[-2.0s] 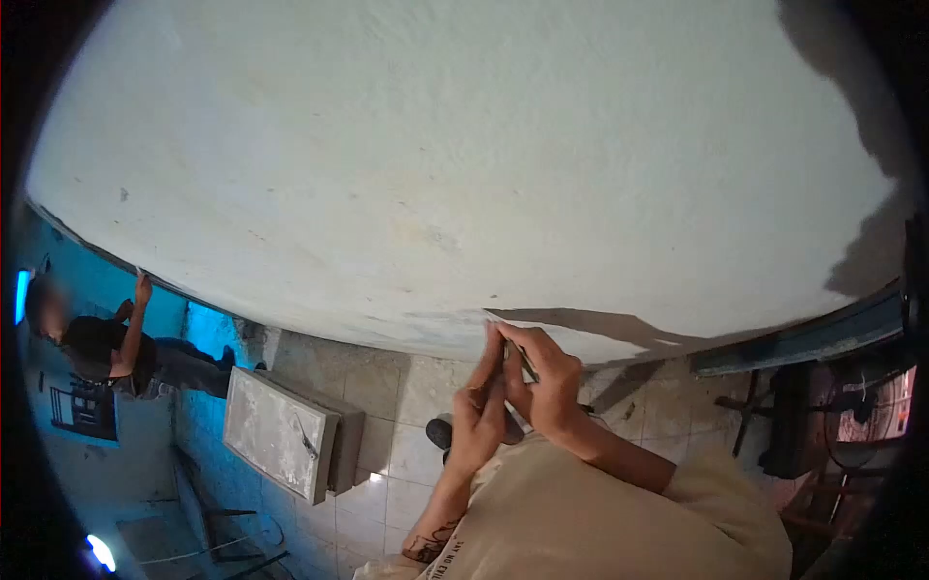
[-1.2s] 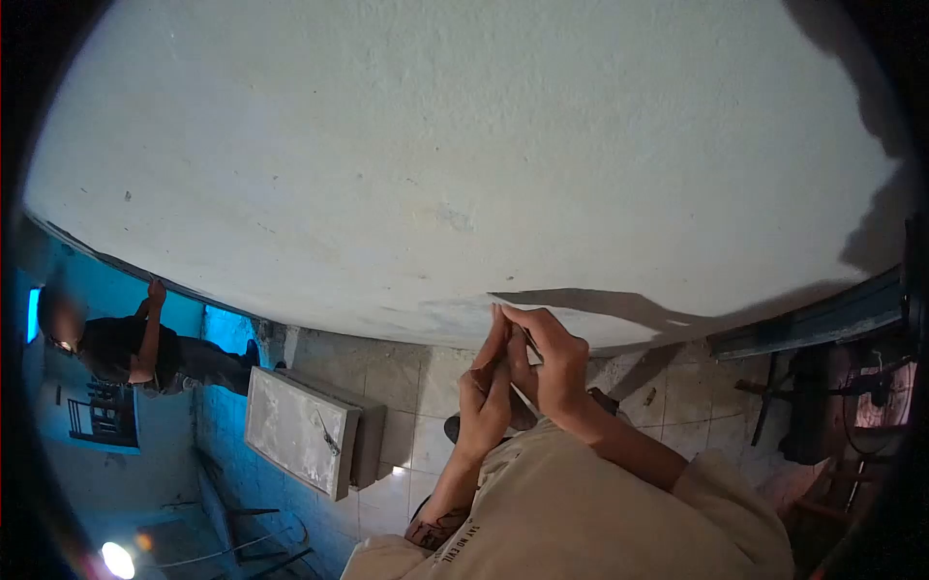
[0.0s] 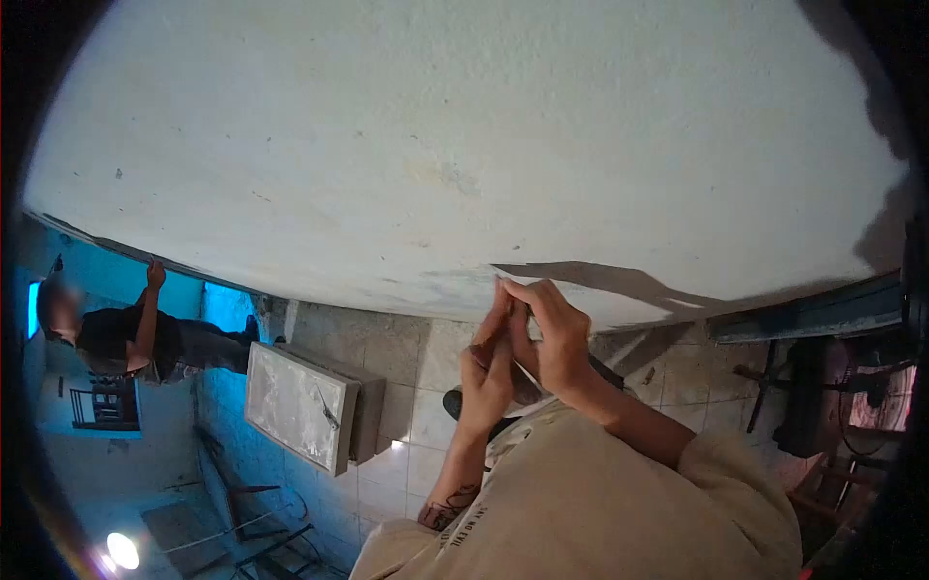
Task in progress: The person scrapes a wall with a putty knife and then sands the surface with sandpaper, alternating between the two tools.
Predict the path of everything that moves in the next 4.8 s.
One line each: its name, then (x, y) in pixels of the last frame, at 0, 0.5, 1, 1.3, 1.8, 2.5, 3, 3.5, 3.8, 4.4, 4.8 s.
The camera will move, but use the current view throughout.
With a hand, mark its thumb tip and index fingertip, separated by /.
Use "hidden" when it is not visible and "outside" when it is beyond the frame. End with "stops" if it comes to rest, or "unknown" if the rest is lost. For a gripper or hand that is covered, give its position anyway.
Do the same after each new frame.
metal putty knife: (520, 299) (509, 294) (522, 296) (524, 293) (507, 294) (504, 293) (491, 288) (525, 297) (511, 294) (494, 293) (505, 293)
folded brown sandpaper: (523, 387) (510, 377) (528, 378) (537, 377) (522, 371) (518, 375) (513, 365) (530, 375) (522, 374) (503, 371) (513, 373)
left hand: (508, 338)/(505, 294) (495, 333)/(495, 287) (505, 334)/(493, 283) (521, 339)/(504, 283) (503, 344)/(495, 279) (498, 341)/(487, 281) (492, 329)/(475, 276) (513, 344)/(507, 283) (505, 338)/(495, 280) (495, 342)/(484, 282) (499, 345)/(493, 283)
right hand: (518, 311)/(514, 284) (508, 298)/(503, 276) (523, 305)/(516, 277) (526, 312)/(522, 278) (512, 320)/(511, 287) (509, 323)/(507, 291) (497, 306)/(499, 292) (527, 318)/(523, 294) (508, 321)/(509, 288) stops

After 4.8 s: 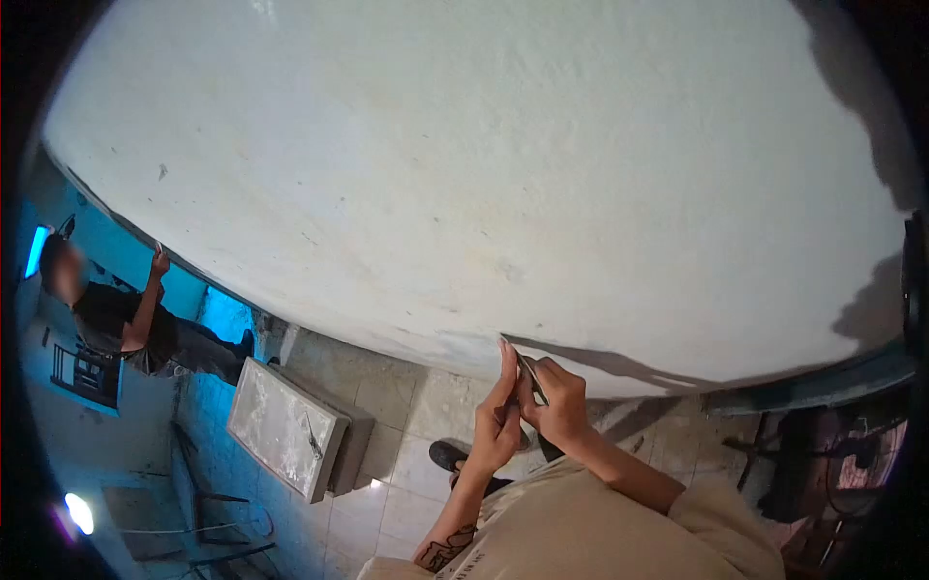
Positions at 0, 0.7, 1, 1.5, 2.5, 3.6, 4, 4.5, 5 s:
metal putty knife: (521, 362) (531, 409) (535, 418) (477, 482) (547, 383) (531, 361) (517, 360) stops
folded brown sandpaper: (520, 435) hidden hidden hidden (505, 527) (477, 557) (471, 556) (475, 561) (473, 564)
left hand: (510, 408)/(513, 353) (496, 472)/(491, 438) (486, 474)/(482, 451) (477, 522)/(458, 500) (520, 521)/(525, 504) (484, 547)/(485, 533) (480, 546)/(482, 534) (484, 553)/(487, 541) (485, 556)/(487, 543)
right hand: (523, 383)/(524, 361) (540, 412)/(545, 412) (542, 417)/(548, 421) (478, 487)/(480, 482) (548, 390)/(532, 367) (530, 365)/(530, 353) (518, 360)/(521, 365) stops

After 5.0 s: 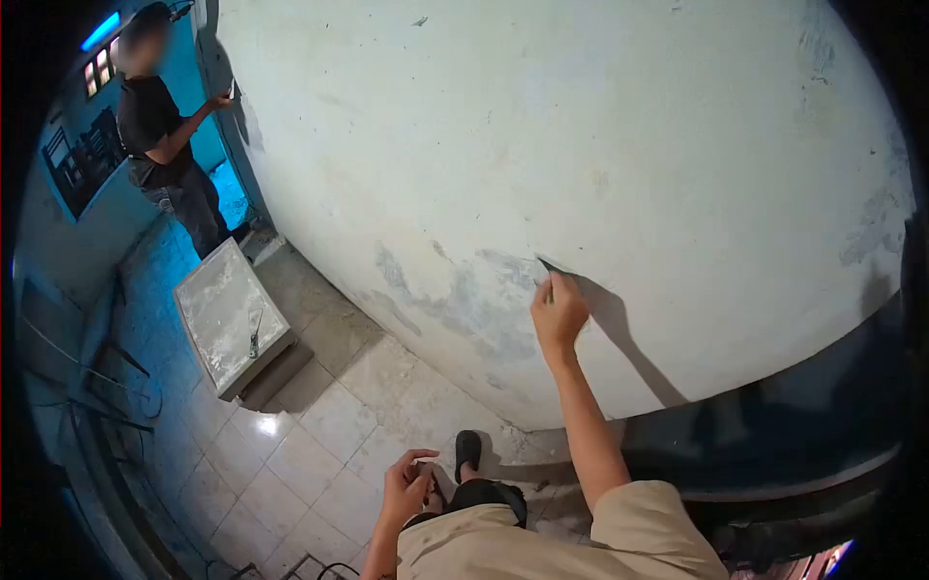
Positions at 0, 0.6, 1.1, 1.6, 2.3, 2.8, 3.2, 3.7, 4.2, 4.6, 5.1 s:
metal putty knife: (547, 278) (511, 344) (443, 460) (433, 470) (432, 471) (429, 476) (433, 463) (484, 391) (559, 307) (536, 291) (532, 291)
folded brown sandpaper: (412, 474) (384, 471) (393, 457) (389, 462) (381, 489) (379, 480) (386, 469) (433, 408) (534, 335) (517, 320) (508, 321)
left hand: (428, 469)/(436, 455) (397, 462)/(403, 451) (410, 447)/(412, 437) (413, 456)/(412, 447) (399, 454)/(405, 451) (401, 455)/(405, 453) (411, 443)/(412, 440) (459, 368)/(460, 369) (550, 330)/(550, 295) (522, 323)/(533, 277) (513, 330)/(528, 286)
right hand: (547, 277)/(549, 279) (517, 337)/(520, 336) (454, 453)/(451, 446) (438, 463)/(438, 461) (444, 455)/(439, 456) (439, 467)/(429, 466) (441, 476)/(437, 476) (491, 402)/(496, 422) (555, 317)/(554, 332) (527, 310)/(530, 295) (521, 306)/(525, 294)

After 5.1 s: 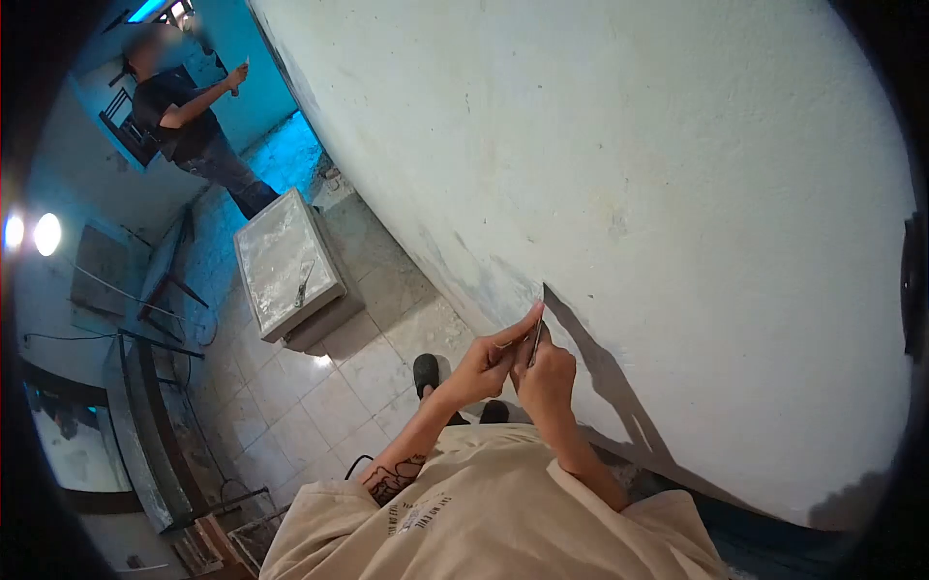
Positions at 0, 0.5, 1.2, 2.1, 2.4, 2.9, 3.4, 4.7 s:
folded brown sandpaper: (499, 354) (512, 365) (500, 386) (503, 390) (500, 393) (505, 390) (512, 388) (520, 374)
left hand: (504, 364)/(535, 316) (517, 375)/(547, 318) (503, 370)/(527, 318) (509, 369)/(530, 317) (508, 369)/(529, 321) (510, 364)/(533, 315) (523, 353)/(544, 313) (522, 349)/(541, 299)
right hand: (521, 339)/(534, 322) (528, 344)/(541, 329) (517, 348)/(531, 327) (523, 342)/(530, 335) (519, 347)/(524, 342) (521, 343)/(530, 340) (531, 351)/(539, 341) (533, 326)/(541, 327)

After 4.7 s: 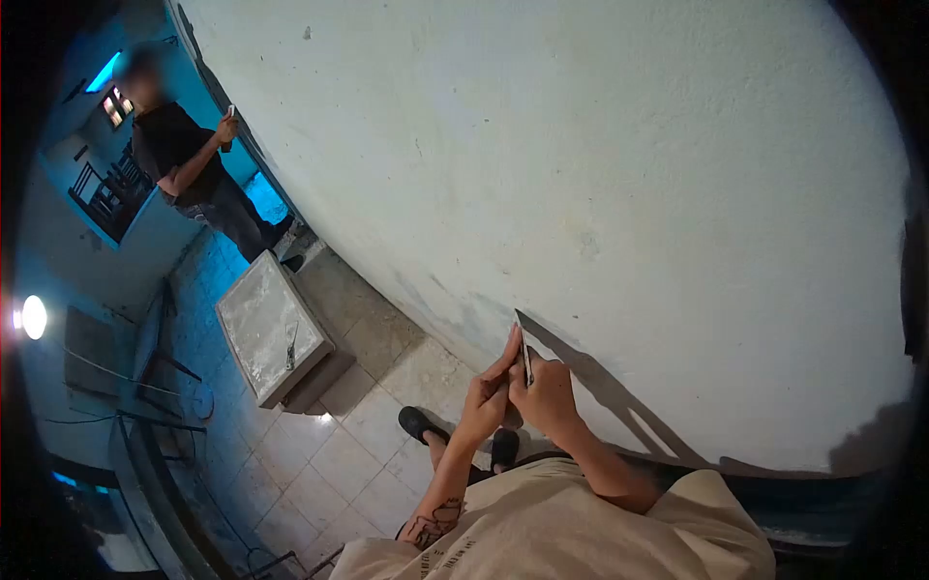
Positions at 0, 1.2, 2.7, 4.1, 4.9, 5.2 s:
metal putty knife: (524, 348) (522, 345) (516, 348) (514, 347) (497, 330) (488, 328)
folded brown sandpaper: (509, 410) (511, 408) (504, 413) (504, 407) (498, 392) (489, 389)
left hand: (507, 385)/(516, 334) (510, 383)/(515, 335) (502, 381)/(507, 335) (501, 367)/(499, 325) (497, 354)/(492, 319) (487, 350)/(483, 318)
right hand: (513, 362)/(522, 361) (513, 358)/(520, 356) (499, 361)/(508, 363) (502, 358)/(510, 358) (491, 344)/(502, 347) (481, 340)/(492, 343)

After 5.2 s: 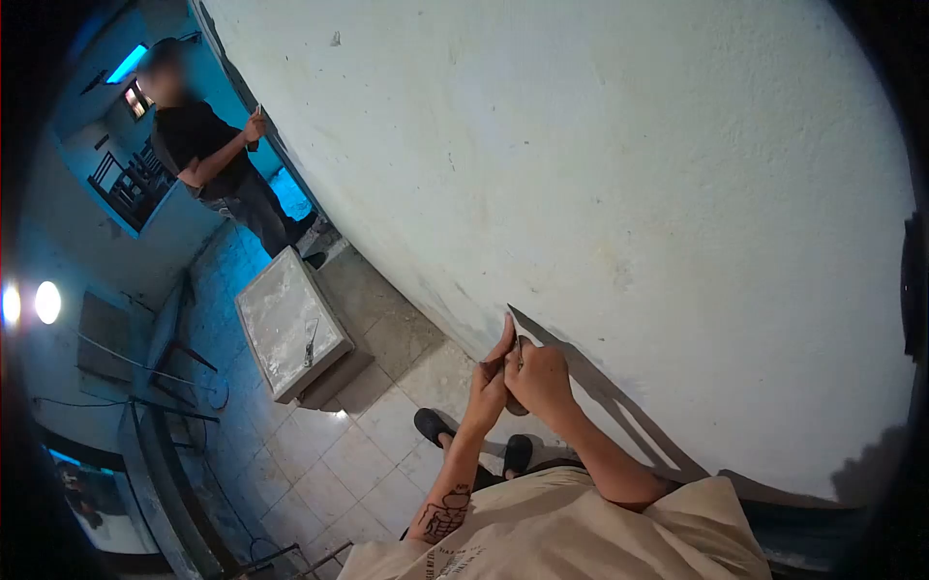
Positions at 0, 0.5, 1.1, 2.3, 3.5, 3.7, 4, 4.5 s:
metal putty knife: (518, 339) (527, 351) (516, 337) (515, 334) (519, 352) (505, 336) (522, 339) (497, 328)
folded brown sandpaper: (515, 402) (520, 414) (511, 401) (507, 395) (504, 410) (496, 397) (513, 399) (491, 385)
left hand: (516, 363)/(513, 328) (519, 368)/(515, 327) (511, 359)/(508, 320) (508, 351)/(509, 318) (504, 367)/(505, 326) (502, 358)/(502, 319) (512, 364)/(516, 325) (494, 348)/(493, 316)
right hand: (511, 351)/(521, 355) (520, 364)/(528, 367) (507, 355)/(519, 358) (506, 348)/(516, 351) (506, 361)/(516, 365) (498, 351)/(507, 354) (513, 351)/(523, 353) (493, 340)/(505, 345)

